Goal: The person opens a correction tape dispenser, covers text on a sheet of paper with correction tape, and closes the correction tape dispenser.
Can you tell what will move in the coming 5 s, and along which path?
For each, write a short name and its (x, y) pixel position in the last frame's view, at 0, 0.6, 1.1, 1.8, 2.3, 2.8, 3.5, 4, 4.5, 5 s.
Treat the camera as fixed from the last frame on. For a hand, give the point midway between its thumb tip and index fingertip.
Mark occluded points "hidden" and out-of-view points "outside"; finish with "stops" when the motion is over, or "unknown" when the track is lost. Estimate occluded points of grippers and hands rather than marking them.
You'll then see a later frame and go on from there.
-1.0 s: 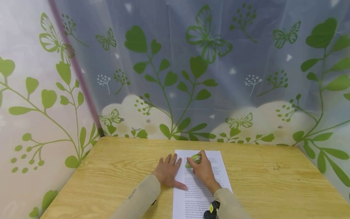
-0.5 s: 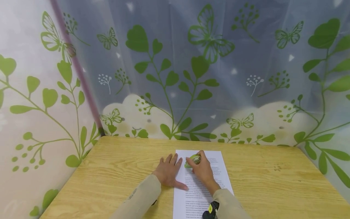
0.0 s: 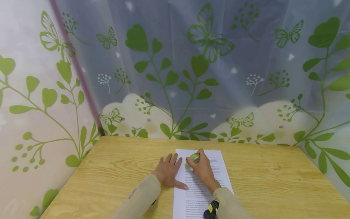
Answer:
green correction tape dispenser: (194, 159) (195, 159) (196, 159) (198, 159) (199, 159) (200, 160) (202, 160) (203, 160) (205, 160) (207, 160)
right hand: (190, 155) (191, 155) (193, 155) (194, 155) (196, 156) (196, 156) (198, 156) (200, 157) (201, 157) (203, 157)

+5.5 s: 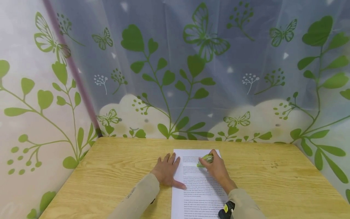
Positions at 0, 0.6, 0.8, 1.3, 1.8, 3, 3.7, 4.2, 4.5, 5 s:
green correction tape dispenser: (207, 159) (208, 160) (209, 159) (211, 160) (213, 160) (219, 160) (222, 159) (225, 160) stops
right hand: (203, 157) (204, 157) (205, 157) (206, 157) (208, 157) (214, 157) (217, 156) (219, 156) stops

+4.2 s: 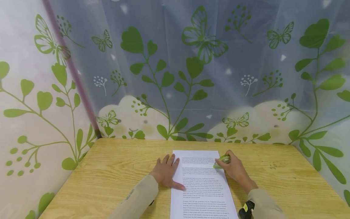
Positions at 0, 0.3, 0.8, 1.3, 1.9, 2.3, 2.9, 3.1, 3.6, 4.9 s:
green correction tape dispenser: (224, 161) (225, 160) (226, 160) (226, 160) (228, 159) (202, 159) (193, 162) stops
right hand: (218, 157) (219, 157) (220, 157) (221, 157) (226, 151) (199, 153) (189, 157) stops

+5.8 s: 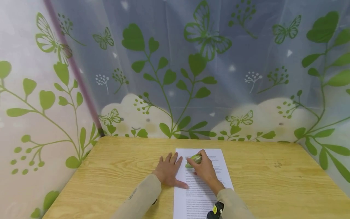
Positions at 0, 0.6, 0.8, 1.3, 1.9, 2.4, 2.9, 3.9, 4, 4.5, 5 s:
green correction tape dispenser: (195, 160) (193, 160) (194, 160) (195, 159) (197, 159) (198, 160) (200, 160) (204, 160) (205, 160) (207, 160) (209, 160)
right hand: (191, 156) (190, 156) (190, 156) (192, 156) (193, 157) (195, 157) (196, 157) (200, 157) (201, 157) (203, 157) (205, 157)

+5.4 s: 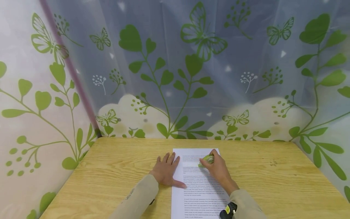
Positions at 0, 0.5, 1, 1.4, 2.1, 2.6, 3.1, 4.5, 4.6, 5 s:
green correction tape dispenser: (207, 160) (209, 160) (212, 160) (214, 160) (218, 161) (221, 161) (224, 160) (231, 161) (233, 160) (225, 159)
right hand: (203, 157) (205, 157) (207, 157) (209, 157) (213, 157) (215, 157) (218, 157) (225, 155) (229, 153) (223, 151)

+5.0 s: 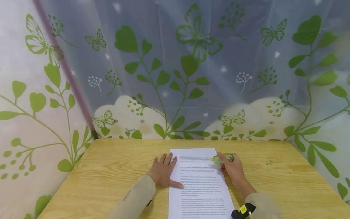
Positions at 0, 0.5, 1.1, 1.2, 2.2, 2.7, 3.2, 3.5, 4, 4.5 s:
green correction tape dispenser: (222, 159) (193, 160) (189, 161) (189, 161) (190, 161) (191, 161) (192, 161) (194, 162) (195, 161) (197, 162)
right hand: (219, 150) (190, 155) (186, 157) (185, 157) (186, 158) (187, 158) (189, 158) (190, 158) (192, 159) (193, 158)

